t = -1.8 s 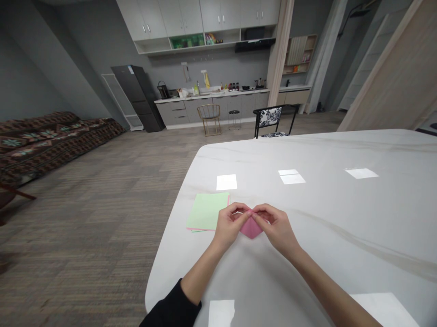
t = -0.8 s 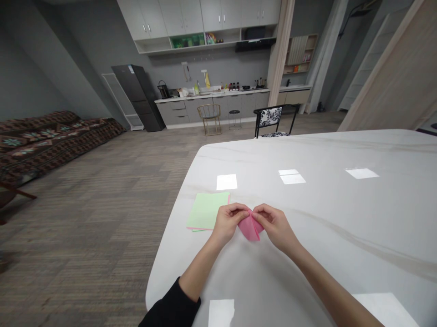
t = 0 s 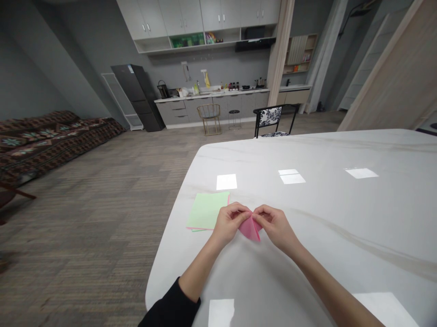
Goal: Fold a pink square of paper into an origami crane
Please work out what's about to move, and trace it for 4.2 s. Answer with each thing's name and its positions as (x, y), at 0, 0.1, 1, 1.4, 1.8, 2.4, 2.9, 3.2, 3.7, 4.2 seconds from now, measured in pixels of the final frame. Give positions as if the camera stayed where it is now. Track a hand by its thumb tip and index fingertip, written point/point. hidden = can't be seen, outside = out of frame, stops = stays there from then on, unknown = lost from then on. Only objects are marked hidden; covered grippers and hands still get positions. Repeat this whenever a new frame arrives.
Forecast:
pink origami paper square: (251, 226) (250, 226) (250, 224) (251, 224) (255, 219) (259, 214) (259, 214) (257, 219) (258, 221) (252, 214)
left hand: (252, 213)/(252, 215) (252, 213)/(252, 215) (248, 209)/(249, 208) (249, 209)/(245, 208) (249, 210)/(247, 206) (248, 210)/(244, 210) (250, 208)/(249, 213) stops
right hand: (253, 215)/(253, 220) (253, 214)/(253, 219) (253, 215)/(254, 214) (252, 215)/(255, 210) (252, 216)/(256, 211) (256, 210)/(258, 213) (255, 210)/(258, 211) stops

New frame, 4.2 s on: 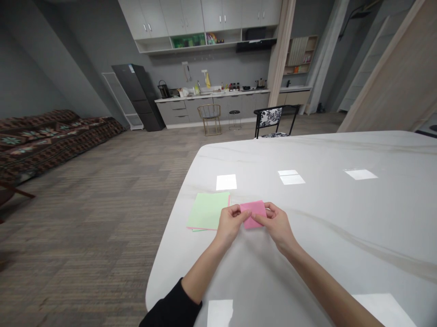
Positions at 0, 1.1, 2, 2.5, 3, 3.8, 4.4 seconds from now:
pink origami paper square: (253, 214) (251, 217) (249, 222) (249, 226) (250, 227) (254, 216) (257, 216)
left hand: (252, 211)/(251, 214) (248, 207)/(248, 210) (249, 208)/(249, 206) (251, 209)/(249, 208) (252, 211)/(251, 211) (250, 209)/(248, 213) (251, 209)/(246, 214)
right hand: (254, 213)/(257, 209) (252, 214)/(253, 212) (254, 211)/(253, 209) (254, 212)/(253, 211) (253, 212)/(253, 218) (253, 214)/(250, 215) (253, 213)/(253, 217)

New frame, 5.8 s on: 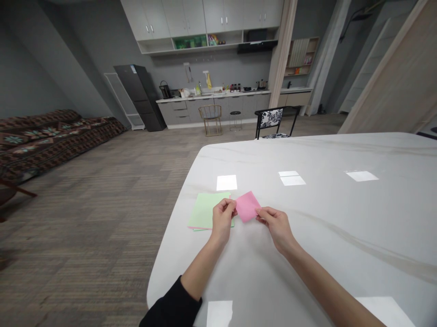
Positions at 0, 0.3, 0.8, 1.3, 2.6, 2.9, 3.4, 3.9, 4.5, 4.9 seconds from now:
pink origami paper square: (247, 206) (246, 209) (255, 216) (253, 230) (242, 214) (248, 211) (252, 212) (248, 213) (251, 219) (245, 212)
left hand: (238, 202)/(237, 208) (248, 209)/(244, 214) (258, 226)/(255, 226) (253, 213)/(251, 215) (233, 199)/(233, 201) (246, 209)/(243, 198) (251, 215)/(249, 198) unknown
right hand: (257, 209)/(255, 215) (257, 209)/(258, 213) (263, 205)/(263, 208) (254, 214)/(254, 220) (250, 218)/(248, 227) (257, 213)/(258, 222) (259, 208)/(263, 218) (260, 207)/(265, 219) (256, 215)/(259, 224) (250, 220)/(249, 213)

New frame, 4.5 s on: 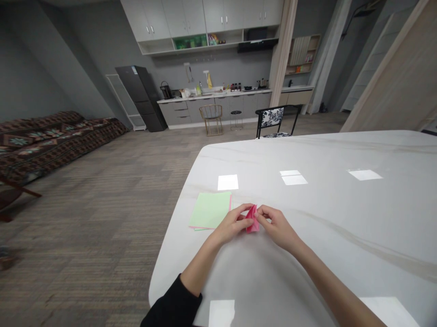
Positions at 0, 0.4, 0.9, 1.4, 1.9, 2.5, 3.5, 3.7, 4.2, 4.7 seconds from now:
pink origami paper square: (252, 219) (246, 212) (252, 211) (252, 211) (252, 208) (252, 207) (250, 208) (252, 210) (255, 208) (259, 209)
left hand: (253, 222)/(257, 209) (248, 209)/(248, 207) (245, 211)/(247, 205) (238, 203)/(242, 200) (238, 202)/(233, 190) (238, 207)/(237, 203) (243, 213)/(239, 206) (247, 215)/(240, 201) (242, 206)/(235, 196) (247, 211)/(254, 207)
right hand: (257, 214)/(260, 223) (251, 219)/(250, 212) (268, 202)/(268, 211) (267, 201)/(269, 207) (265, 205)/(267, 198) (266, 205)/(268, 199) (265, 205)/(273, 188) (260, 210)/(273, 191) (266, 205)/(277, 192) (264, 205)/(265, 207)

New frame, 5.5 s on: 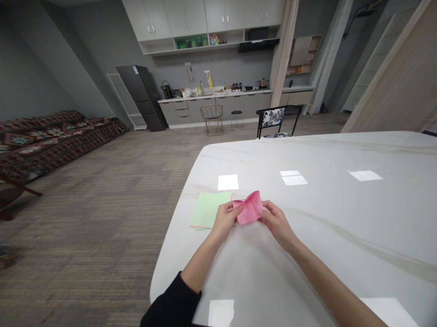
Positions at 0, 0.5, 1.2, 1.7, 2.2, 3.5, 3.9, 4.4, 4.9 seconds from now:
pink origami paper square: (249, 208) (250, 215) (251, 220) (255, 227) (257, 224) (255, 230) (252, 231) (250, 229) (250, 223)
stack of green and pink paper: (210, 209) (210, 209) (210, 209) (210, 209) (210, 209) (210, 209) (205, 205) (209, 199) (206, 195)
left hand: (246, 206)/(246, 210) (249, 219)/(249, 199) (248, 208)/(249, 217) (242, 221)/(244, 207) unknown
right hand: (260, 209)/(259, 209) (257, 218)/(252, 214) (258, 215)/(256, 215) (268, 218)/(266, 218) (267, 219)/(264, 213) (261, 224)/(249, 209) (263, 225)/(248, 211) (266, 225)/(252, 209) (270, 222)/(257, 207)

